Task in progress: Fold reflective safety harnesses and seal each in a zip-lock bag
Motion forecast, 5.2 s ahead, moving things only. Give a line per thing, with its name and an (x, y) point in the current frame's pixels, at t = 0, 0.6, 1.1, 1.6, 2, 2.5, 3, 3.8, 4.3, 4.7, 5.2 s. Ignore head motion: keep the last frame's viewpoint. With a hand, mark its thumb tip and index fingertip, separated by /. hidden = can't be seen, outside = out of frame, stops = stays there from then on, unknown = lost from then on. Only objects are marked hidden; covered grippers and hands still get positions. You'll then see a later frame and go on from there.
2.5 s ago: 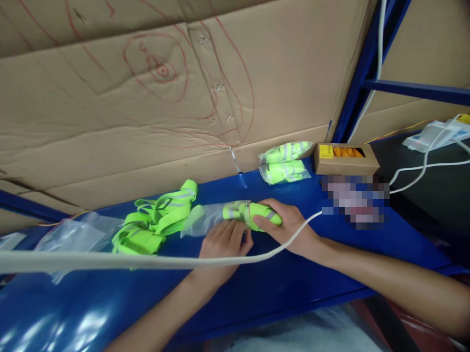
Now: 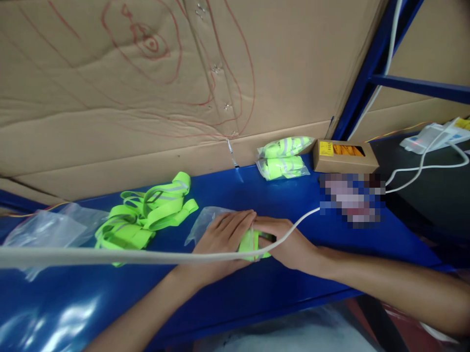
neon green reflective harness: (250, 244) (239, 241) (229, 247) (234, 255) (237, 262) (250, 266) (256, 273) (263, 279) (264, 287) (260, 292) (258, 296)
clear zip-lock bag: (210, 225) (208, 227) (230, 244) (233, 250) (235, 254) (250, 261) (258, 269) (264, 275) (265, 283) (260, 288) (258, 292)
left hand: (255, 252)/(257, 217) (252, 246)/(255, 217) (260, 282)/(255, 225) unknown
right hand: (255, 238)/(243, 233) (258, 242)/(241, 239) (256, 301)/(239, 262) (260, 288)/(256, 234) (263, 220)/(264, 220) (265, 215)/(272, 219) (261, 216)/(266, 220) (260, 226)/(267, 228) (258, 230)/(264, 234) (256, 236)/(259, 237) (258, 237)/(262, 240)

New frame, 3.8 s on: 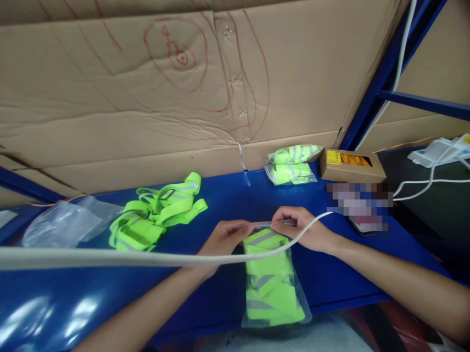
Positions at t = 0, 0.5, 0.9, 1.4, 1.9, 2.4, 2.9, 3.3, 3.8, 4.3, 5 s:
neon green reflective harness: (270, 280) (271, 288) (267, 293) (265, 296) (260, 281) (260, 275) (250, 249) (254, 254) (262, 236) (277, 166) (295, 136)
clear zip-lock bag: (271, 276) (272, 284) (267, 289) (265, 292) (261, 278) (260, 271) (251, 246) (255, 251) (258, 230) (270, 165) (294, 135)
left hand: (257, 227)/(260, 232) (261, 230)/(263, 235) (263, 235)/(262, 239) (259, 237)/(260, 241) (248, 228)/(252, 228) (243, 225)/(239, 228) (236, 207)/(235, 212) (240, 211)/(242, 211) (242, 222)/(246, 209) (243, 215)/(243, 206) (229, 209)/(230, 207)
right hand: (269, 227)/(274, 230) (267, 232)/(272, 236) (264, 237)/(267, 239) (266, 238)/(270, 242) (271, 227)/(274, 232) (272, 223)/(273, 226) (274, 212)/(275, 220) (276, 212)/(283, 222) (279, 204)/(274, 201) (288, 178)/(286, 163) (303, 163)/(299, 151)

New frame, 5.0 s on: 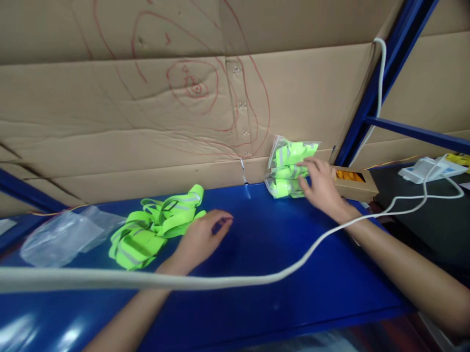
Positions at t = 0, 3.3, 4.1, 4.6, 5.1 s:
neon green reflective harness: (178, 212) (251, 257) (257, 261) (255, 256) (262, 249)
left hand: (231, 221)/(231, 219) (243, 252)/(244, 254) (247, 250)/(253, 235) (243, 247)/(249, 239) (235, 248)/(249, 233)
right hand: (300, 177)/(297, 167) (280, 207)/(288, 217) (276, 246)/(288, 246) (274, 231)/(291, 238) (278, 225)/(296, 232)

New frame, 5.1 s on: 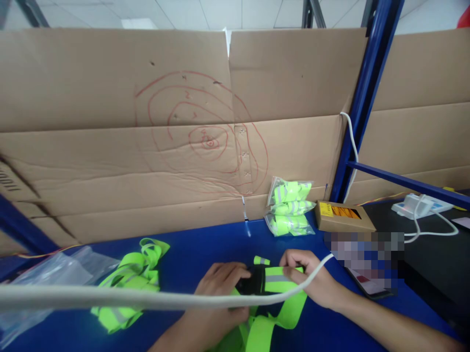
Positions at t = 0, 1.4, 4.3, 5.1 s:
neon green reflective harness: (264, 298) (225, 239) (243, 282) (257, 313)
right hand: (280, 268)/(299, 276) (313, 235)/(294, 218) (285, 270)/(284, 265) (269, 311)/(270, 318)

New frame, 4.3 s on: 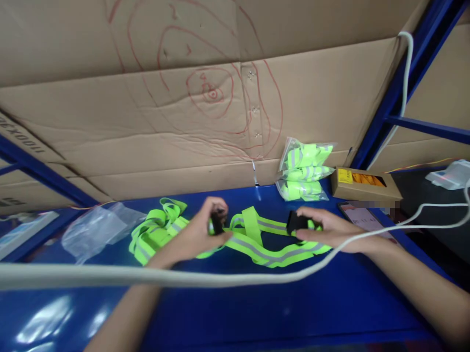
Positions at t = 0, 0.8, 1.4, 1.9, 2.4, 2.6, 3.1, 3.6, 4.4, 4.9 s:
neon green reflective harness: (253, 238) (267, 263) (269, 258) (279, 253) (285, 269) (250, 235) (248, 219) (270, 232) (278, 206) (286, 212)
left hand: (229, 234)/(224, 212) (272, 282)/(268, 241) (267, 252)/(266, 233) (178, 262)/(238, 211) unknown
right hand: (296, 231)/(294, 226) (278, 262)/(279, 268) (276, 241)/(274, 247) (320, 226)/(304, 223) (315, 245)/(302, 229) (298, 235)/(289, 226) (294, 223)/(285, 216) (306, 211)/(305, 211) (332, 178)/(329, 179) (328, 193)/(321, 181)

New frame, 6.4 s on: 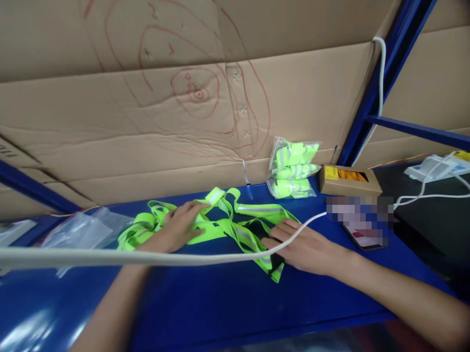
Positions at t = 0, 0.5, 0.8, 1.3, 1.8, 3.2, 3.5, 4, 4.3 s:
neon green reflective harness: (239, 227) (247, 242) (234, 229) (231, 220) (238, 215) (250, 230) (248, 207) (256, 234) (256, 239)
left hand: (197, 224)/(206, 208) (233, 244)/(250, 230) (209, 220)/(214, 210) (237, 270)/(259, 254) (220, 238)/(224, 242) unknown
right hand: (276, 247)/(266, 244) (265, 290)/(269, 294) (274, 264)/(266, 265) (277, 260)/(257, 257) (283, 227)/(279, 223) (298, 201)/(304, 194) (323, 186)/(324, 182) (300, 222)/(291, 199) (274, 234)/(266, 206)

